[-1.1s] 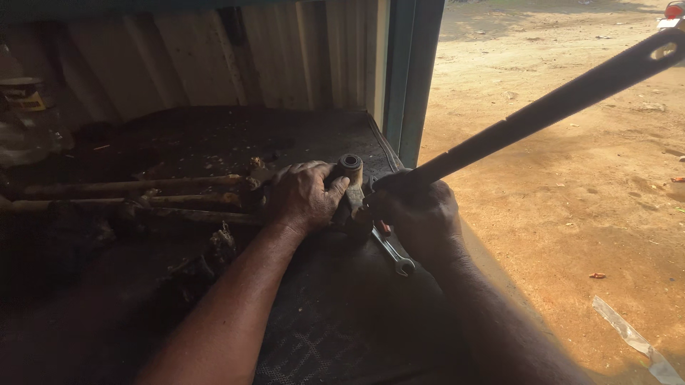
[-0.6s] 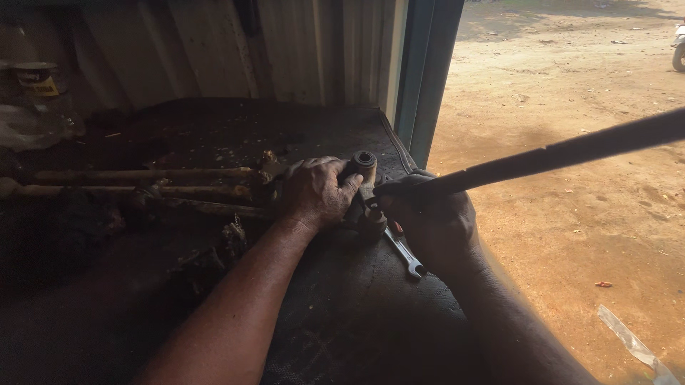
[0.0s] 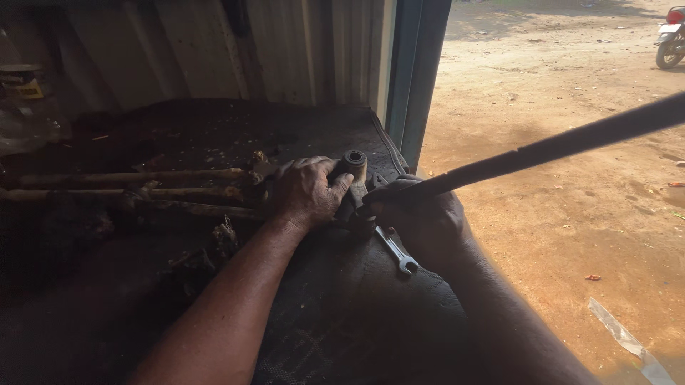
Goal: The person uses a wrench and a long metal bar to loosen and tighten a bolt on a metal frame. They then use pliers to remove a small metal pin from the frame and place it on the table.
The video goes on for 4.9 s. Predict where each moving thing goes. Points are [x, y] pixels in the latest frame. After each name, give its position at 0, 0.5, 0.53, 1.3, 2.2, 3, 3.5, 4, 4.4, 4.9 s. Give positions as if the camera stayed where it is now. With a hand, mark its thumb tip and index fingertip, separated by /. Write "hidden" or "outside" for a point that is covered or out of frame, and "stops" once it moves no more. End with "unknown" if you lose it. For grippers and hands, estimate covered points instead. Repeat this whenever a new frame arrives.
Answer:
long flat metal blade with a hole at the end: [541, 152] [543, 159] [541, 150] [525, 111] [341, 77] [394, 108] [371, 87] [393, 92] [390, 89] [398, 97]
left hand: [350, 176]/[335, 164] [350, 176]/[336, 163] [350, 176]/[336, 163] [407, 192]/[411, 167] [361, 150]/[357, 145] [373, 183]/[368, 185] [370, 169]/[362, 175] [374, 174]/[363, 180] [376, 172]/[369, 177] [376, 179]/[371, 183]
right hand: [375, 207]/[369, 203] [385, 204]/[378, 202] [387, 201]/[379, 199] [375, 199]/[375, 188] [389, 190]/[393, 179] [383, 194]/[386, 184] [385, 196]/[385, 187] [382, 198]/[384, 188] [379, 196]/[384, 187] [375, 197]/[379, 190]

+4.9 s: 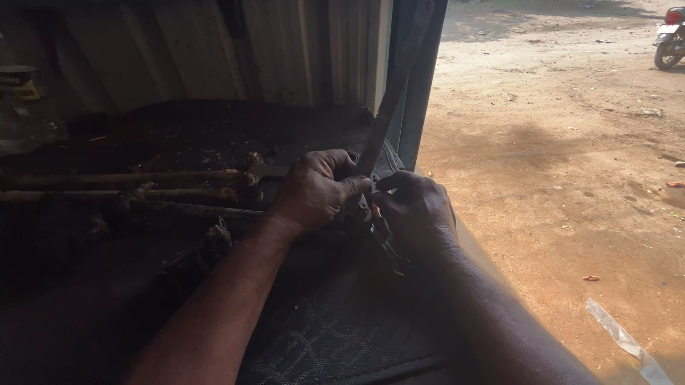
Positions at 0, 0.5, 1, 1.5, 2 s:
long flat metal blade with a hole at the end: [393, 98] [404, 89] [402, 115] [464, 142] [454, 106]
left hand: [371, 180]/[366, 184] [374, 174]/[369, 180] [370, 181]/[363, 184] [381, 191]/[377, 195] [382, 177]/[386, 181]
right hand: [371, 198]/[375, 191] [369, 194]/[378, 188] [372, 194]/[378, 187] [376, 192]/[383, 190] [384, 180]/[382, 168]

